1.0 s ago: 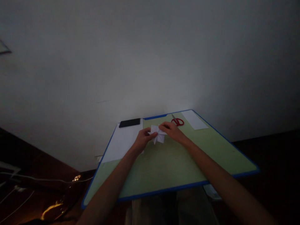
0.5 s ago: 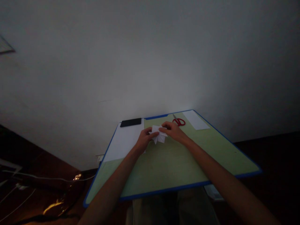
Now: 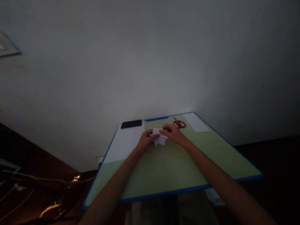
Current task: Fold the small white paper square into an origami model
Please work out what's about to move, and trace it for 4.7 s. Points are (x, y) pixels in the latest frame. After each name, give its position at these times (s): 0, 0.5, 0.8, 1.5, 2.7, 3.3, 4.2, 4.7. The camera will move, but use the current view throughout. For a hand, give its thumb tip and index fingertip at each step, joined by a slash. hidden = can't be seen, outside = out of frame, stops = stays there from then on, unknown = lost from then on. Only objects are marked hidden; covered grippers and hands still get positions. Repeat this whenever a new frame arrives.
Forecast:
left hand: (160, 135)/(159, 133) (160, 136)/(160, 133) (160, 136)/(160, 133) (161, 136)/(159, 134) (159, 133)/(157, 134) (159, 133)/(157, 130) (153, 137)/(156, 135) (154, 138)/(156, 135)
right hand: (160, 132)/(161, 132) (160, 132)/(161, 132) (160, 132)/(161, 132) (160, 132)/(160, 133) (162, 127)/(162, 130) (163, 123)/(160, 128) unknown

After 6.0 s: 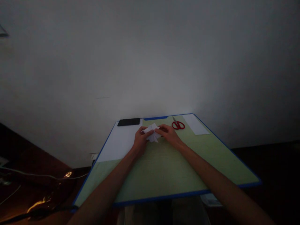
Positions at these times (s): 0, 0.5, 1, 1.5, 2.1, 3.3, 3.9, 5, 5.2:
left hand: (154, 130)/(148, 129) (154, 130)/(152, 133) (154, 129)/(153, 132) (154, 129)/(152, 128) (157, 136)/(154, 127) (155, 131)/(151, 135) (156, 131)/(154, 132) (157, 131)/(154, 129) (158, 134)/(153, 131)

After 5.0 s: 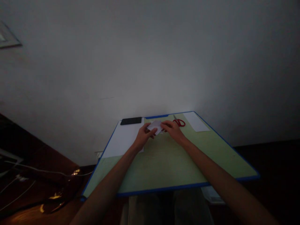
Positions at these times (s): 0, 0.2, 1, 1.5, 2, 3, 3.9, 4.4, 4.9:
small white folded origami paper: (156, 128) (156, 128) (153, 128) (154, 128) (157, 127) (158, 134) stops
left hand: (157, 129)/(155, 126) (158, 131)/(154, 128) (152, 129)/(148, 120) (152, 131)/(151, 124) (157, 129)/(155, 125) (151, 140)/(161, 136) (156, 142)/(159, 140) (158, 140)/(159, 139) (157, 139)/(158, 139)
right hand: (160, 125)/(159, 126) (160, 125)/(160, 124) (158, 129)/(157, 127) (159, 130)/(157, 128) (156, 135)/(159, 121) (164, 140)/(160, 138) (160, 143)/(160, 141) (160, 139)/(160, 140) (164, 139)/(161, 139)

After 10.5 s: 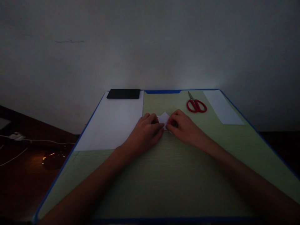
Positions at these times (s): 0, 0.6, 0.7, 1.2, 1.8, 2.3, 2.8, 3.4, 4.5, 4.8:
left hand: (162, 130)/(166, 128) (159, 132)/(168, 131) (159, 132)/(167, 131) (157, 132)/(166, 130) (157, 132)/(166, 130) (157, 134)/(166, 129) (156, 133)/(165, 128) (155, 134)/(168, 129) (160, 130)/(159, 118) (159, 130)/(156, 124)
right hand: (167, 125)/(169, 128) (169, 126)/(172, 127) (169, 126)/(171, 126) (172, 126)/(168, 127) (172, 127)/(167, 124) (172, 127)/(164, 124) (172, 133)/(163, 129) (170, 129)/(164, 128) (167, 130)/(170, 115) (167, 130)/(172, 107)

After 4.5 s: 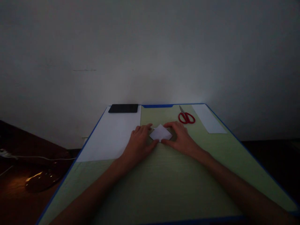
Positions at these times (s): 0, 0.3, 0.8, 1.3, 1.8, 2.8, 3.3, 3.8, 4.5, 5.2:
small white folded origami paper: (161, 133) (161, 134) (161, 131) (161, 132) (161, 131) (160, 132) (155, 129) (157, 136) stops
left hand: (156, 140)/(155, 129) (156, 140)/(153, 135) (160, 137)/(157, 136) (161, 137)/(158, 139) (160, 137)/(159, 138) (161, 140)/(159, 140) (158, 134)/(155, 137) (156, 137)/(151, 142) (157, 145)/(158, 146) (158, 146)/(159, 146)
right hand: (163, 140)/(165, 127) (163, 140)/(166, 120) (161, 138)/(162, 128) (161, 137)/(160, 134) (161, 136)/(161, 134) (163, 134)/(164, 140) (164, 135)/(163, 131) (160, 140)/(162, 143) (163, 143)/(163, 145) (163, 143)/(165, 146)

